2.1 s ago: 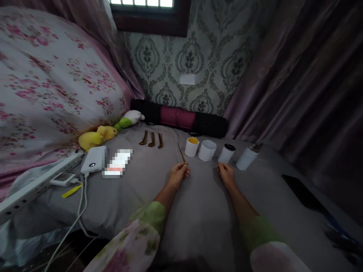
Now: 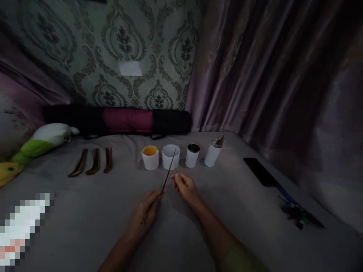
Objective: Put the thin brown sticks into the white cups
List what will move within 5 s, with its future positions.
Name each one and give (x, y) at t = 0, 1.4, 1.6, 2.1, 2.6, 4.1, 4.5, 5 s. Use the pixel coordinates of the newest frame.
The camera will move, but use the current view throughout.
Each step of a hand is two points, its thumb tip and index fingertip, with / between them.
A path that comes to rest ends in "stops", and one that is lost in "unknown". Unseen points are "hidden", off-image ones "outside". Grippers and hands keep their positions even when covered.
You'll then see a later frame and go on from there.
thin brown stick: (168, 172) (175, 179) (174, 179) (174, 178) (173, 179) (201, 138) (202, 133) (197, 138)
left hand: (159, 199)/(166, 191) (165, 201)/(165, 196) (163, 197)/(164, 196) (162, 197)/(165, 195) (161, 197)/(163, 195) (151, 192)/(155, 191) stops
right hand: (177, 174)/(170, 179) (176, 175)/(174, 180) (175, 176)/(173, 180) (175, 175)/(173, 179) (186, 163)/(182, 165) (217, 118)/(213, 122) (217, 111)/(214, 116) (203, 123)/(200, 127)

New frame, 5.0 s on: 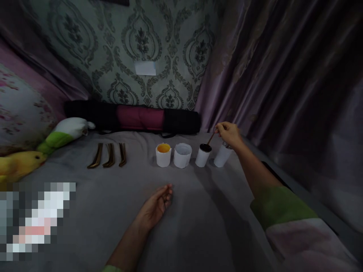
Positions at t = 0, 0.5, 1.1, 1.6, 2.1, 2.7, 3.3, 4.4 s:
right hand: (218, 124)/(215, 128) (211, 131)/(208, 134) (208, 135)/(206, 138) (209, 135)/(206, 138) (209, 135)/(206, 138) (210, 134)/(206, 137) (212, 132)/(208, 135) (192, 156)/(189, 159)

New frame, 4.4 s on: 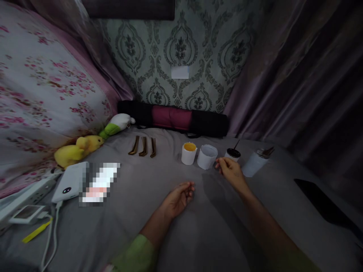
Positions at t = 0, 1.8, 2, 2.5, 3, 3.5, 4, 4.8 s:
right hand: (220, 159)/(216, 162) (209, 175)/(205, 181) stops

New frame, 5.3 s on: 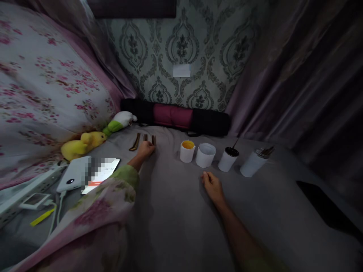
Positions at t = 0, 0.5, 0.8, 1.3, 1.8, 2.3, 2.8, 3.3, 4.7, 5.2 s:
thin brown stick: hidden hidden (155, 143) (156, 145) (157, 146) (161, 150) (169, 154) (177, 159) (201, 166) (203, 171)
left hand: (155, 147)/(154, 147) (157, 146)/(156, 147) (158, 147)/(158, 147) (158, 151)/(159, 150) (160, 154)/(160, 152) (164, 161)/(166, 157) (174, 167)/(175, 163) (182, 169)/(183, 166) (189, 178)/(195, 173) (189, 183)/(196, 176)
right hand: (205, 173)/(202, 180) (205, 173)/(202, 179) (205, 173)/(202, 180) (204, 173)/(201, 179) (204, 173)/(202, 179) (204, 173)/(202, 180) (204, 173)/(201, 179) (204, 173)/(201, 179) (204, 173)/(200, 173) (207, 171)/(202, 170)

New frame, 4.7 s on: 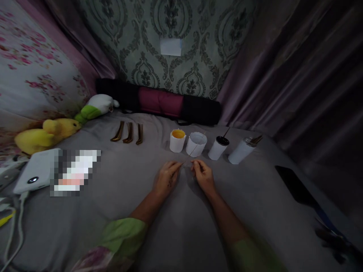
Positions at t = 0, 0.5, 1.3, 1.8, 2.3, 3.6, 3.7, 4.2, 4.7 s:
thin brown stick: (192, 156) (194, 161) (199, 160) (199, 162) (200, 161) (201, 161) (201, 161) (200, 163) (200, 165)
right hand: (196, 163)/(191, 163) (198, 161)/(193, 160) (198, 161)/(193, 162) (199, 160)/(195, 161) (200, 160)/(196, 161) (201, 160)/(196, 162) (203, 160)/(197, 162) (211, 157)/(205, 157) (217, 156)/(211, 155)

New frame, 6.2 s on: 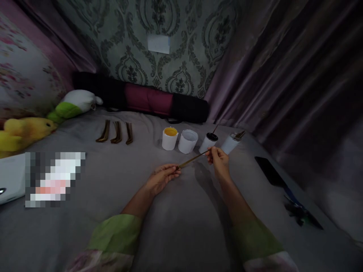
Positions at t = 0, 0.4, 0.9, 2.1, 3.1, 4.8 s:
thin brown stick: (194, 159) (198, 157) (217, 145) (229, 129) (220, 129) (216, 131)
right hand: (214, 147)/(209, 149) (218, 144)/(212, 148) (235, 133)/(230, 138) (254, 116)/(246, 118) (228, 121)/(225, 125) (219, 126)/(217, 129)

